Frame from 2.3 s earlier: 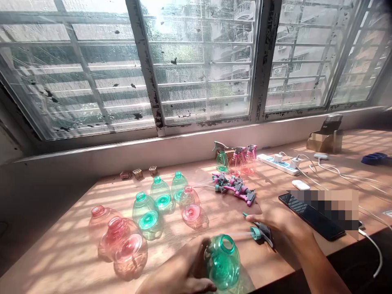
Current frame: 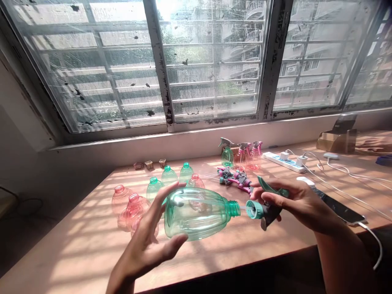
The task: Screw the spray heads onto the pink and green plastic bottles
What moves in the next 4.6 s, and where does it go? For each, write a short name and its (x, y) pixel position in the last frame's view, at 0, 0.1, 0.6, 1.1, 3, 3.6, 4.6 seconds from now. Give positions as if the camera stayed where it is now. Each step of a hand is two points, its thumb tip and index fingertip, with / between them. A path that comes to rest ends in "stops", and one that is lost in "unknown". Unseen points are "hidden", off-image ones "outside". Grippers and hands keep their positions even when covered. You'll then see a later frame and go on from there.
translucent green plastic bottle: (197, 214) (206, 216) (193, 204) (197, 217) (214, 219) (209, 228) (206, 212)
teal and grey spray head: (269, 207) (264, 212) (250, 188) (258, 192) (304, 215) (295, 208) (301, 225)
left hand: (185, 231)/(179, 187) (193, 235)/(187, 189) (188, 232)/(169, 185) (172, 232)/(173, 195) (183, 233)/(183, 191) (185, 246)/(165, 203) (187, 258)/(164, 190)
right hand: (259, 196)/(253, 196) (251, 193)/(245, 191) (262, 173)/(237, 176) (248, 218)/(232, 207) (253, 222)/(255, 207) (254, 216)/(247, 205) (250, 221)/(252, 207)

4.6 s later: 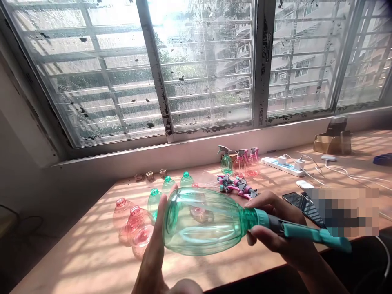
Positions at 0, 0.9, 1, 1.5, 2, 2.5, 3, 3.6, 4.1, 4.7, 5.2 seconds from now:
translucent green plastic bottle: (205, 221) (203, 222) (204, 218) (203, 217) (204, 218) (202, 208) stops
teal and grey spray head: (294, 229) (291, 228) (291, 232) (285, 230) (286, 224) (278, 218) (273, 214) (275, 210) (278, 209) (278, 207) (276, 210)
left hand: (188, 267)/(165, 201) (192, 255)/(173, 197) (183, 252)/(175, 198) (186, 242)/(177, 199) (191, 242)/(176, 200) (192, 232)/(172, 194) (185, 226)/(173, 194) (183, 227)/(171, 200) (180, 224)/(176, 205) (183, 230)/(175, 206) (178, 224)/(174, 204)
right hand: (247, 228)/(250, 214) (243, 237)/(247, 217) (241, 236)/(247, 215) (239, 233)/(244, 214) (242, 230)/(246, 215) (237, 224)/(242, 212) (235, 221)/(240, 212) (236, 216)/(239, 212) (242, 215)/(243, 212) (244, 213)/(243, 212) (240, 215)/(241, 212)

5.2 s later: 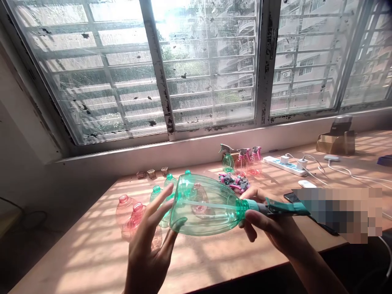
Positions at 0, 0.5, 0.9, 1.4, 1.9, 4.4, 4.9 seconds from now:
translucent green plastic bottle: (205, 205) (205, 207) (198, 205) (201, 207) (202, 208) (263, 169) (264, 168)
teal and grey spray head: (279, 208) (280, 210) (272, 222) (276, 224) (280, 222) (353, 185) (356, 182)
left hand: (181, 221)/(177, 201) (184, 224)/(176, 201) (186, 223)/(173, 193) (183, 226)/(176, 204) (186, 228)/(176, 209) unknown
right hand: (243, 212)/(244, 210) (242, 213)/(244, 212) (233, 226)/(241, 214) (236, 227)/(241, 210) (238, 222)/(243, 208) (309, 180)/(295, 177) (307, 178)/(299, 178)

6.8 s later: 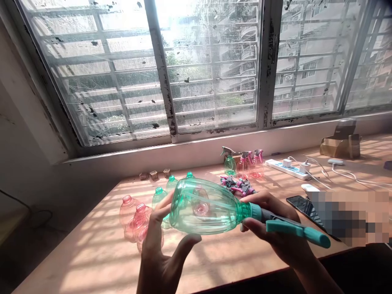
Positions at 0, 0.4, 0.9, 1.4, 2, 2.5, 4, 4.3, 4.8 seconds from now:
teal and grey spray head: (285, 225) (283, 230) (283, 224) (287, 214) (284, 210) (277, 210) (280, 221) (280, 214) (279, 239)
left hand: (193, 228)/(179, 205) (200, 233)/(179, 196) (190, 234)/(177, 198) (187, 225)/(178, 199) (190, 222)/(181, 201) (188, 219)/(181, 199) (194, 223)/(184, 199) (190, 219)/(184, 198) (185, 215)/(184, 196)
right hand: (240, 220)/(243, 208) (237, 222)/(242, 208) (238, 222)/(242, 209) (245, 215)/(244, 205) (247, 211)/(246, 206) (241, 211)/(242, 208) (241, 215)/(243, 206) (241, 212)/(244, 205) (236, 221)/(241, 210)

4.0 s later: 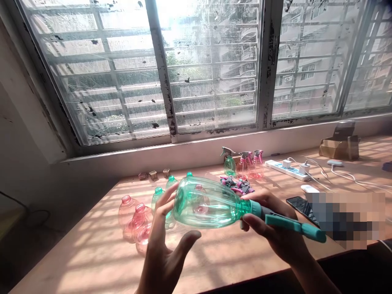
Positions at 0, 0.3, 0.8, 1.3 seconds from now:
teal and grey spray head: (282, 221) (282, 215) (281, 240) (285, 232)
left hand: (195, 223)/(185, 199) (191, 220)/(184, 198) (185, 215)/(185, 196) (191, 225)/(183, 203)

